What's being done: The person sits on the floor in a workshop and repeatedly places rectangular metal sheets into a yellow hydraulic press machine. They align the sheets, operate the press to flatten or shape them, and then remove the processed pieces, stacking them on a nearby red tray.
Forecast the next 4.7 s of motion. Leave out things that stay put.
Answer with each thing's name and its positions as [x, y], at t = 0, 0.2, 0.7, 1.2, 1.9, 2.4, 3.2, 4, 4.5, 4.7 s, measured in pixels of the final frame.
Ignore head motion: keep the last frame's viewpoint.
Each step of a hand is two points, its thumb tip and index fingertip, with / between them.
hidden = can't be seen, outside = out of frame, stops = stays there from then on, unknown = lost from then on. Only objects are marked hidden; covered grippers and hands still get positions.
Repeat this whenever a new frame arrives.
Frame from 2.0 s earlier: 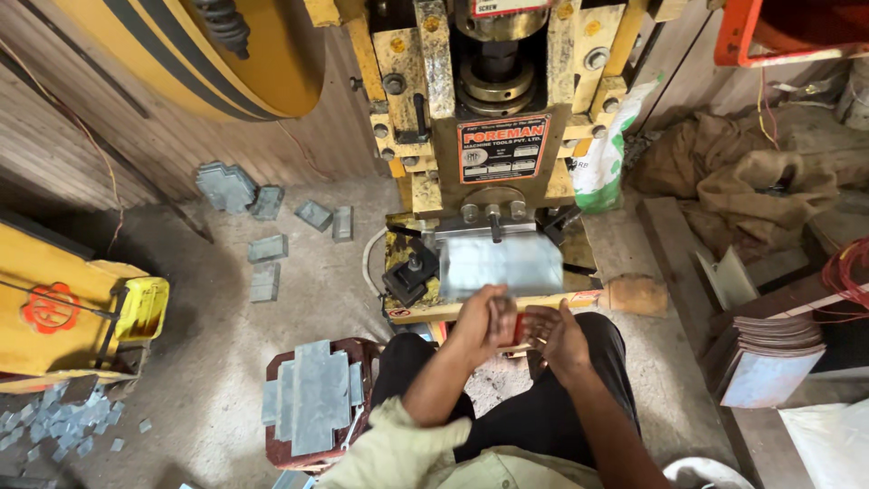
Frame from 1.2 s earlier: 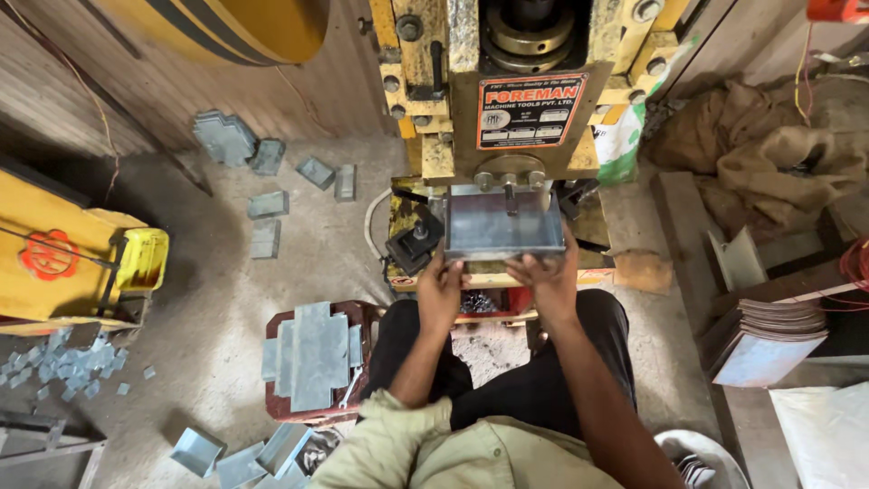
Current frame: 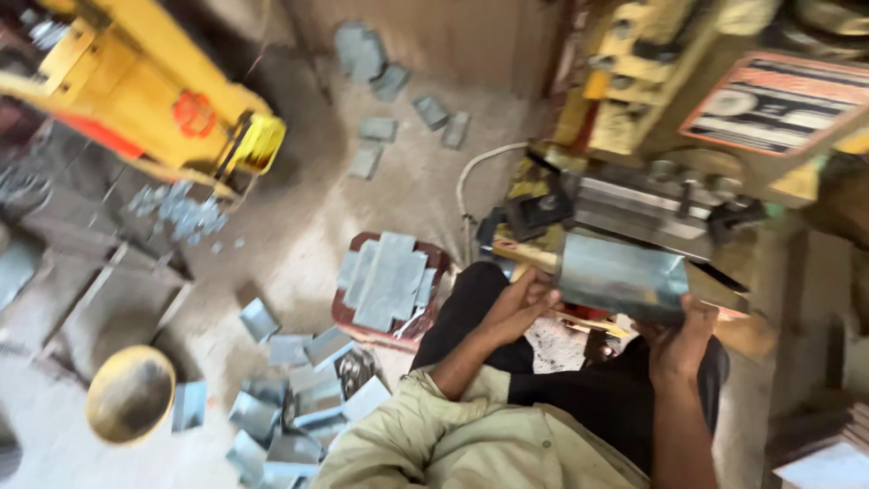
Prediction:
galvanized metal sheet: [622, 277] [536, 290] [327, 370] hidden hidden hidden hidden hidden hidden hidden
galvanized metal sheet: [388, 280] [388, 280] [388, 280] [374, 293] [373, 281] [417, 194] [607, 255] [631, 257] stops
left hand: [559, 293]/[556, 283] [473, 299]/[479, 304] [329, 396]/[346, 394] [377, 326]/[366, 332] [364, 299]/[365, 301] [385, 247]/[381, 250] [576, 349]/[613, 312] [555, 275]/[555, 281] [556, 257]/[567, 266] [547, 246]/[571, 264]
right hand: [689, 300]/[690, 294] [584, 310]/[603, 290] [432, 334]/[425, 328] [478, 315]/[472, 312] [533, 331]/[525, 326] [548, 319]/[539, 311] [634, 319]/[632, 305] [690, 312]/[699, 290] [719, 303]/[701, 283] [735, 304]/[699, 282]

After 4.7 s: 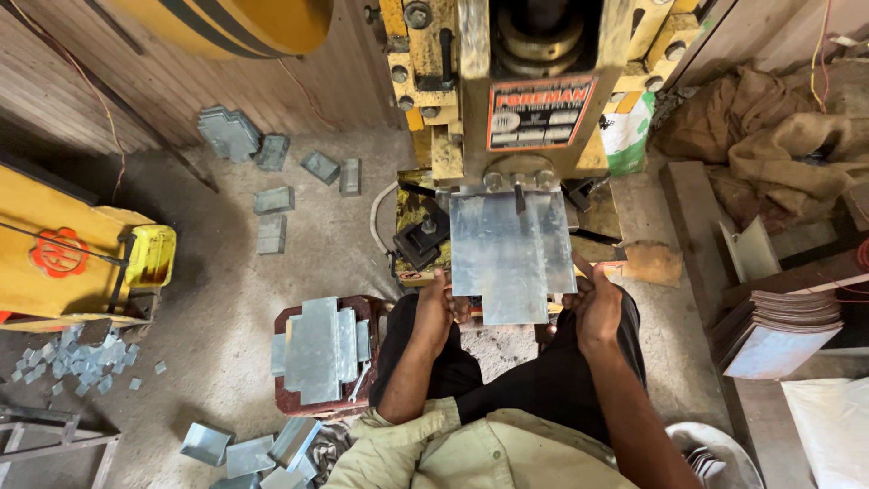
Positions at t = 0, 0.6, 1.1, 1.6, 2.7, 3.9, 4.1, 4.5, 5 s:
galvanized metal sheet: [512, 253] [535, 239] [521, 249] [510, 243] [529, 234] [513, 221] [513, 221] [532, 274] [515, 220]
left hand: [437, 271]/[466, 279] [452, 280]/[490, 272] [472, 276]/[468, 265] [459, 274]/[464, 268] [474, 270]/[483, 254] [491, 303]/[497, 300] [513, 250]/[517, 265] [504, 293]/[513, 307] [486, 264]/[457, 232]
right hand: [601, 265]/[571, 256] [580, 261]/[582, 245] [592, 276]/[601, 256] [571, 268]/[572, 247] [552, 271]/[565, 257] [523, 275]/[512, 278] [539, 279]/[524, 289] [604, 268]/[568, 265] [534, 256]/[574, 222]

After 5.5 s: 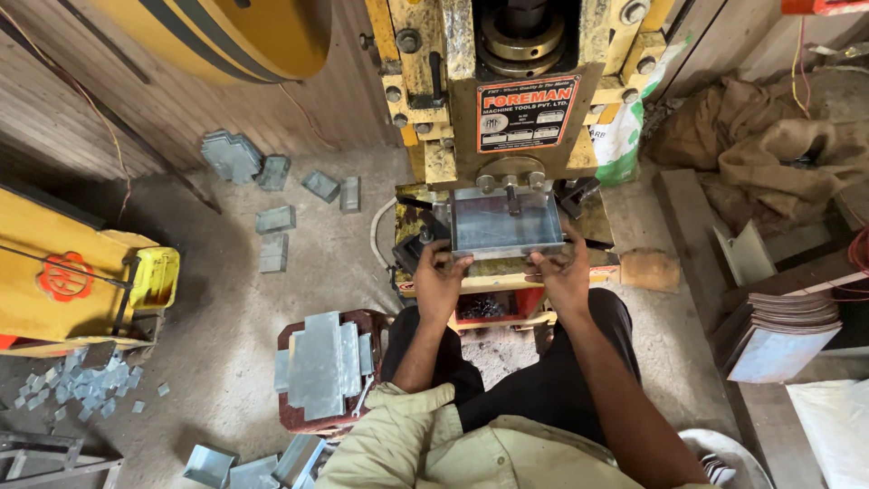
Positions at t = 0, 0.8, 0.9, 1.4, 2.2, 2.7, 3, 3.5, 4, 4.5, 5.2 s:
galvanized metal sheet: [506, 223] [503, 256] [505, 281] [309, 433] hidden hidden hidden hidden hidden hidden hidden
galvanized metal sheet: [322, 364] [322, 364] [322, 364] [322, 364] [309, 370] [295, 368] [329, 332] [524, 279] [530, 257] [529, 254] [549, 238]
left hand: [469, 259]/[448, 243] [471, 300]/[460, 274] [460, 316]/[460, 308] [318, 464]/[325, 477] [346, 410]/[291, 410] [296, 400]/[308, 402] [339, 415]/[346, 399] [509, 353]/[514, 339] [476, 288]/[485, 290] [467, 280]/[484, 292] [458, 264]/[492, 261]
right hand: [536, 256]/[561, 226] [572, 257]/[556, 252] [563, 278]/[568, 269] [407, 391]/[398, 386] [479, 360]/[472, 355] [475, 354]/[467, 350] [492, 345]/[482, 337] [568, 306]/[575, 276] [573, 273]/[586, 255] [599, 257]/[581, 249] [595, 252]/[588, 238]

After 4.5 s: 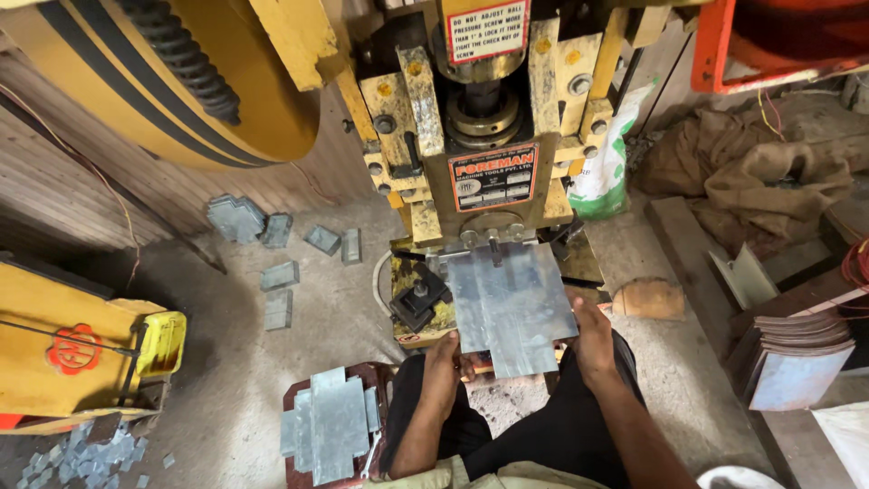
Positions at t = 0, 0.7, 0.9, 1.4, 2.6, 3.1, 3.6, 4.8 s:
galvanized metal sheet: [509, 304] [526, 287] [506, 299] [507, 292] [509, 285] [494, 289] [499, 284] [497, 278]
left hand: [451, 333]/[470, 343] [440, 319]/[475, 311] [475, 331]/[496, 321] [464, 324]/[467, 338] [454, 329]/[475, 315] [457, 329]/[452, 312] [486, 372]/[499, 373] [471, 322]/[446, 291]
right hand: [578, 302]/[561, 294] [574, 297]/[567, 283] [524, 414]/[501, 407] [565, 326]/[567, 301] [555, 295]/[554, 284] [506, 327]/[498, 332] [514, 334]/[506, 329] [519, 312]/[552, 275]

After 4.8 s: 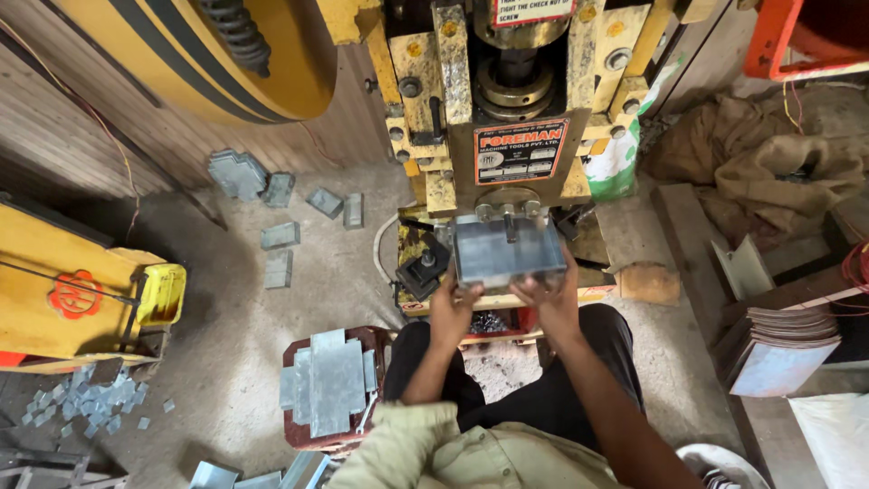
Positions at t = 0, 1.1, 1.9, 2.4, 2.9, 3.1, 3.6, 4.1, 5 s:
galvanized metal sheet: [508, 249] [505, 274] outside outside outside outside outside hidden hidden
galvanized metal sheet: [329, 382] [329, 382] [329, 382] [314, 378] [320, 381] [314, 364] [368, 333] [497, 313] [503, 309]
left hand: [479, 291]/[454, 258] [469, 316]/[455, 291] outside [353, 413]/[298, 409] [352, 424]/[317, 423] [310, 399]/[302, 395] [358, 417]/[351, 413] [490, 384]/[478, 390] [473, 345]/[469, 325]
right hand: [528, 283]/[563, 248] [566, 276]/[561, 265] [421, 411]/[414, 403] [476, 387]/[472, 376] [485, 380]/[480, 372] [465, 377]/[460, 367] [488, 386]/[479, 362] [559, 342]/[551, 319] [563, 341]/[581, 315]

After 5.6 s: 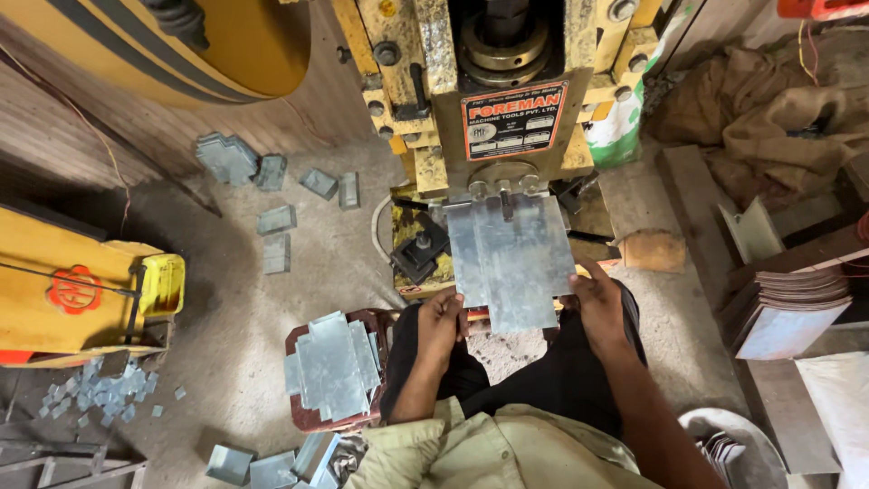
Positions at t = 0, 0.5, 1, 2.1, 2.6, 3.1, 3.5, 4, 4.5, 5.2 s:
galvanized metal sheet: [509, 258] [501, 253] [527, 251] [495, 248] [496, 240] [497, 246] [496, 241] [505, 235] [505, 235] [502, 273]
left hand: [458, 296]/[469, 301] [424, 286]/[454, 289] [445, 295]/[478, 278] [449, 282]/[455, 274] [420, 271]/[461, 268] [461, 283]/[465, 277] [459, 276]/[458, 266] [497, 338]/[508, 340] [510, 257]/[514, 281] [433, 295]/[473, 299]
right hand: [570, 279]/[572, 256] [605, 254]/[568, 241] [564, 274]/[566, 256] [560, 279]/[558, 254] [592, 219]/[546, 225] [517, 286]/[514, 277] [515, 280]/[506, 285] [525, 278]/[516, 284] [579, 261]/[548, 269] [538, 273]/[557, 239]

